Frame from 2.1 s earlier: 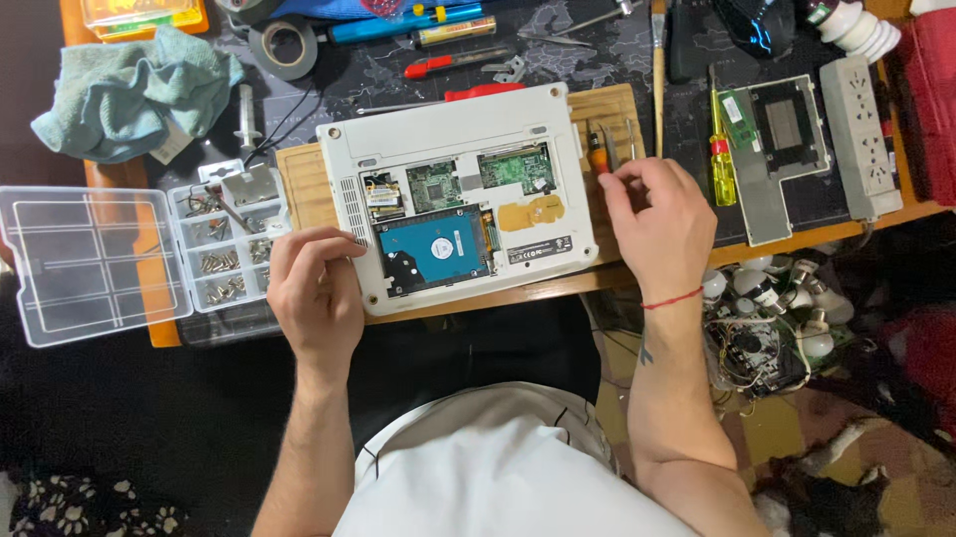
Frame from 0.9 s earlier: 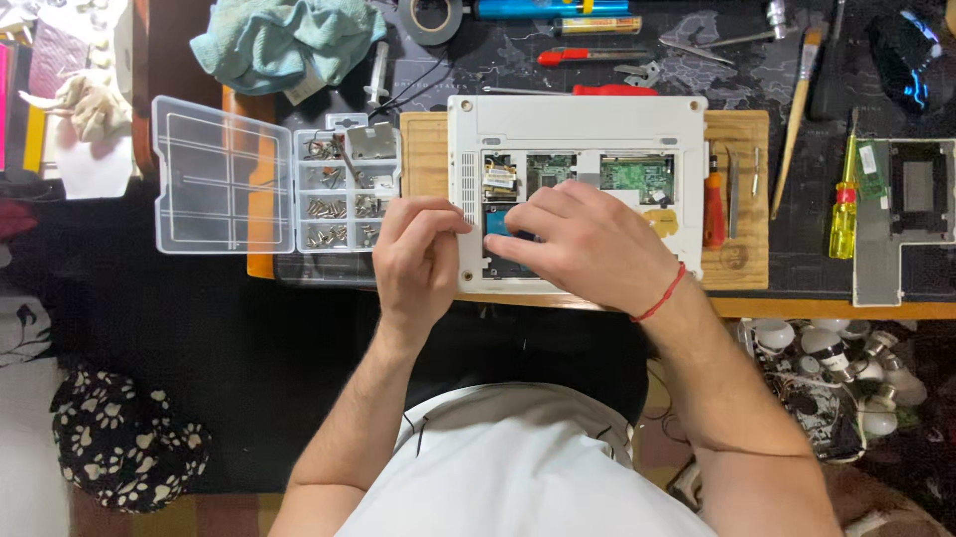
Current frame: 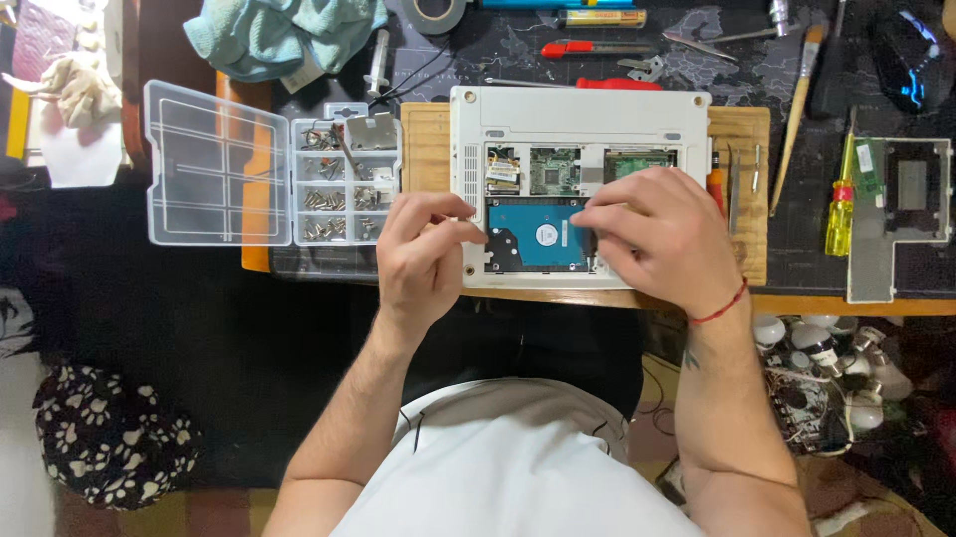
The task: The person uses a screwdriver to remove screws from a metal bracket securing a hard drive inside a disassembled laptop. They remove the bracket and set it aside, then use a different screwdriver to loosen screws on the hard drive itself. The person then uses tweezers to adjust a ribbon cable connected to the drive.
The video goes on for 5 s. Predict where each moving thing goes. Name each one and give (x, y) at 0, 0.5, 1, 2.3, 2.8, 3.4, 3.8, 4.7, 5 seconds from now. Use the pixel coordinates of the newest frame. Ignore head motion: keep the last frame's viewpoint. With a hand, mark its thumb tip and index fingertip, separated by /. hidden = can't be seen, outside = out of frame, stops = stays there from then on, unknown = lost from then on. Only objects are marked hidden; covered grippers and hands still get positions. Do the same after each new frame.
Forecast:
yellow-handled screwdriver: (842, 194) (842, 194) (842, 194) (842, 194) (842, 194) (852, 204) (850, 203) (564, 213) (495, 229)
left hand: (439, 224)/(481, 242) (452, 228)/(493, 249) (453, 232)/(497, 242) (447, 227)/(490, 233) (465, 223)/(489, 215) (561, 250)/(578, 258) (662, 321)/(692, 325) (581, 250)/(606, 231) (507, 239)/(508, 214)
right hand: (601, 220)/(584, 224) (634, 201)/(602, 229) (593, 247)/(583, 254) (590, 216)/(578, 214) (825, 204)/(830, 190) (839, 228)/(874, 224) (861, 234)/(878, 229) (587, 276)/(612, 266) (548, 310)/(549, 265)

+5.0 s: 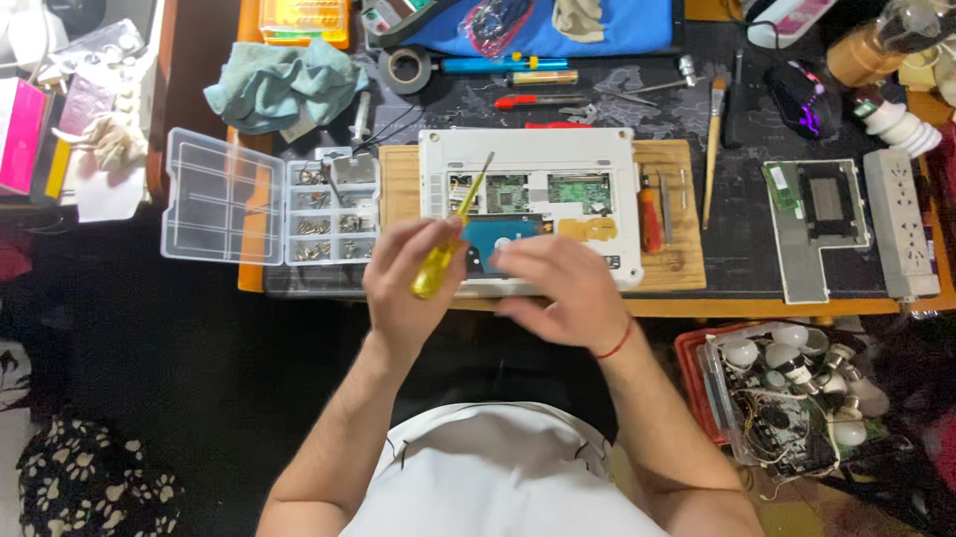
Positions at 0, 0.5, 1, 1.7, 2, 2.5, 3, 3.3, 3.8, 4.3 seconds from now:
yellow-handled screwdriver: (453, 239) (378, 228) (418, 215) (430, 217) (422, 217) (412, 224) (413, 229) (413, 232) (407, 226) (400, 229)
left hand: (461, 244)/(456, 217) (384, 235)/(359, 195) (424, 226)/(407, 164) (434, 228)/(428, 181) (428, 232)/(419, 189) (414, 235)/(405, 195) (418, 239)/(405, 200) (422, 239)/(409, 203) (416, 236)/(401, 198) (408, 234)/(387, 201)
right hand: (497, 300)/(493, 259) (585, 215)/(572, 198) (587, 214)/(572, 203) (580, 215)/(565, 210) stops

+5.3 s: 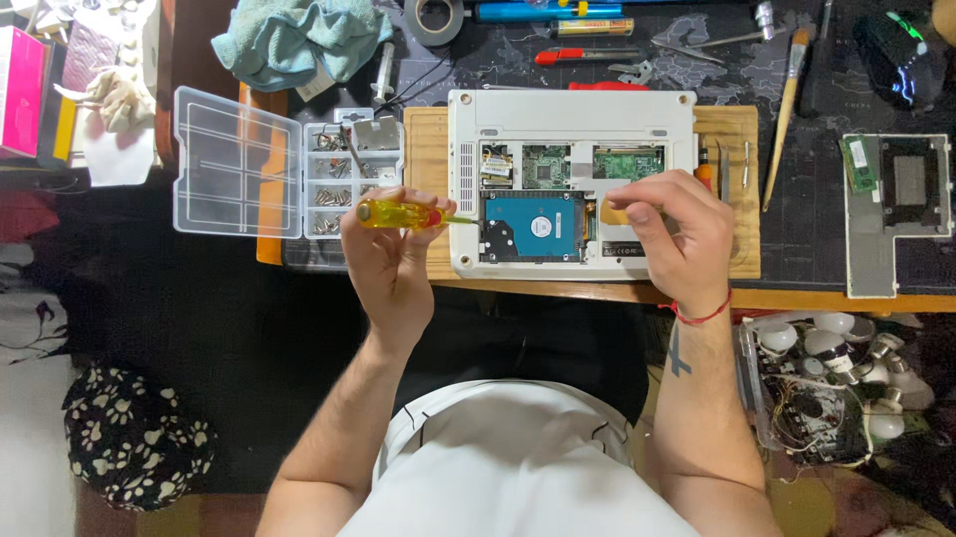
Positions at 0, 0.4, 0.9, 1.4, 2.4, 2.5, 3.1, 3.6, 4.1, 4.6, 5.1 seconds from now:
yellow-handled screwdriver: (415, 216) (409, 217) (407, 223) (424, 224) (479, 211) (468, 204) (437, 226) (450, 222) (426, 226) (420, 227) (416, 228)
left hand: (420, 220)/(396, 187) (413, 219)/(388, 189) (410, 223)/(387, 197) (434, 227)/(407, 198) (478, 230)/(473, 185) (476, 224)/(464, 179) (451, 235)/(423, 189) (460, 234)/(443, 192) (432, 231)/(405, 194) (426, 234)/(398, 199) (425, 231)/(395, 199)
right hand: (632, 201)/(612, 196) (632, 202)/(609, 197) (630, 201)/(610, 197) (612, 203)/(598, 197) stops

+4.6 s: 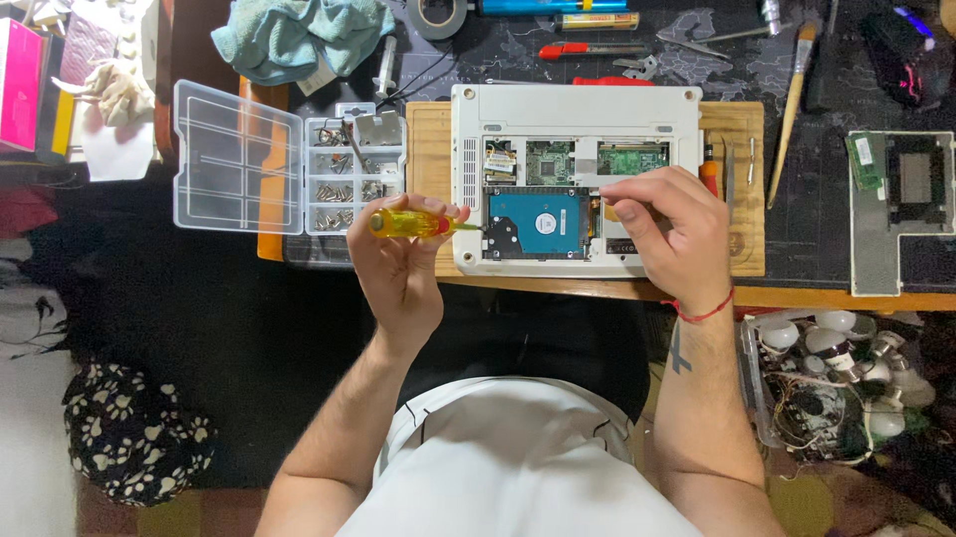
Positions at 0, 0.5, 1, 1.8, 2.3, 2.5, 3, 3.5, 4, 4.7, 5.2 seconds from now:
yellow-handled screwdriver: (423, 224) (419, 224) (416, 228) (422, 207) (415, 209) (411, 207) (407, 203) (402, 202) (405, 204) (399, 215) (415, 224)
left hand: (428, 231)/(400, 195) (427, 228)/(397, 195) (425, 231)/(394, 201) (431, 212)/(400, 178) (418, 216)/(385, 179) (415, 212)/(381, 177) (404, 210)/(372, 171) (398, 209)/(364, 169) (402, 211)/(368, 172) (407, 220)/(362, 186) (425, 232)/(385, 194)
right hand: (619, 196)/(603, 194) (619, 198)/(605, 194) (618, 197)/(603, 192) (618, 197)/(603, 192) (617, 196)/(602, 195) (615, 196)/(600, 194) (615, 196)/(601, 193) (615, 195)/(600, 193) (581, 211)/(582, 190) (499, 256)/(501, 207) (499, 249)/(504, 230)

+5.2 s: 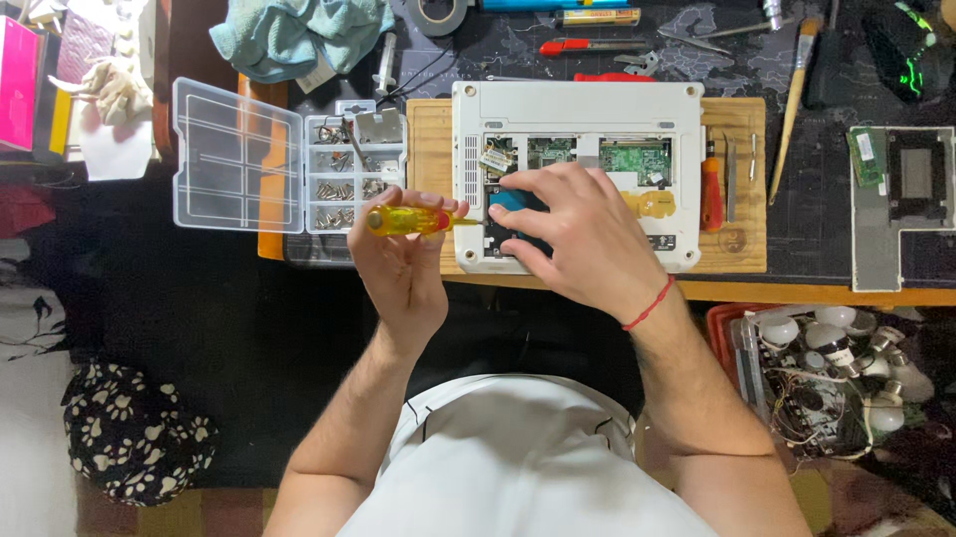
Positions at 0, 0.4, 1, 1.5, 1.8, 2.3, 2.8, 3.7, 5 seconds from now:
yellow-handled screwdriver: (421, 221) (431, 223) (731, 220) (696, 207) (693, 208) (697, 208) (715, 207) (682, 231) (673, 238)
left hand: (430, 229)/(391, 191) (444, 229)/(404, 195) (544, 207)/(539, 174) (486, 190)/(491, 171) (481, 188)/(484, 167) (483, 186)/(482, 155) (488, 189)/(487, 160) (489, 190)/(495, 169) (490, 191)/(496, 170)
right hand: (504, 245)/(509, 227) (551, 225)/(543, 201) (657, 200)/(648, 198) (634, 202)/(630, 205) (633, 208)/(626, 210) (626, 205)/(618, 208) (645, 206)/(633, 214) (623, 231)/(623, 235) (617, 238)/(617, 242)

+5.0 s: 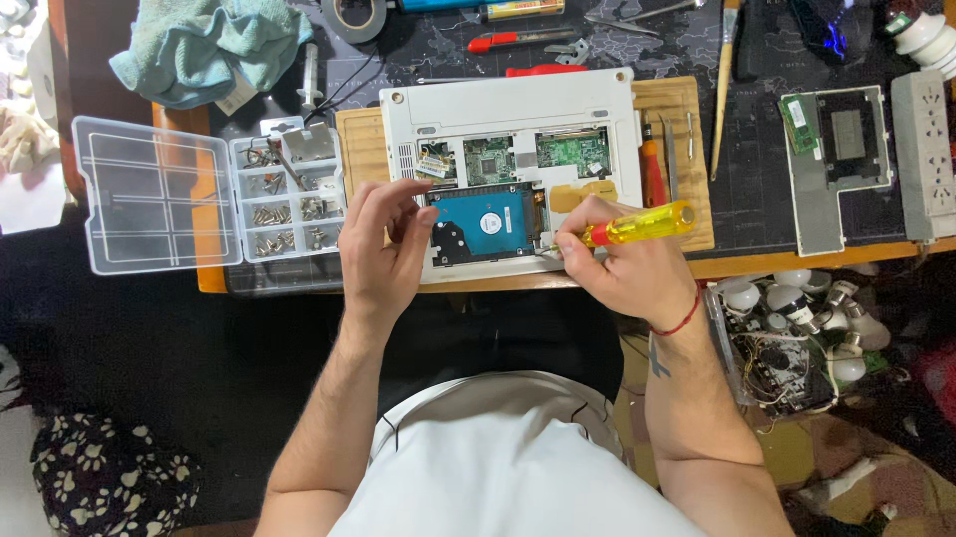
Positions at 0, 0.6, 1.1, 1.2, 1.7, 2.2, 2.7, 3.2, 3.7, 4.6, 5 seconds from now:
yellow-handled screwdriver: (615, 231) (611, 237) (600, 256) (620, 237) (646, 219) (617, 230) (563, 222) (633, 225) (641, 222) (670, 135) (619, 140)
left hand: (425, 204)/(427, 182) (419, 197)/(423, 177) (426, 196)/(426, 175) (424, 197)/(424, 176) (425, 197)/(428, 178) (424, 198)/(427, 179) (423, 199)/(428, 180) (424, 199)/(429, 180) (503, 270)/(499, 190) (501, 268)/(512, 170) (498, 268)/(511, 171)
right hand: (561, 237)/(562, 240) (558, 237)/(562, 242) (539, 252)/(539, 254) (555, 242)/(557, 242) (584, 215)/(579, 222) (558, 230)/(565, 233) (529, 233)/(550, 236) (573, 231)/(566, 237) (578, 229)/(568, 236) (647, 173)/(627, 203) (612, 172)/(605, 208)

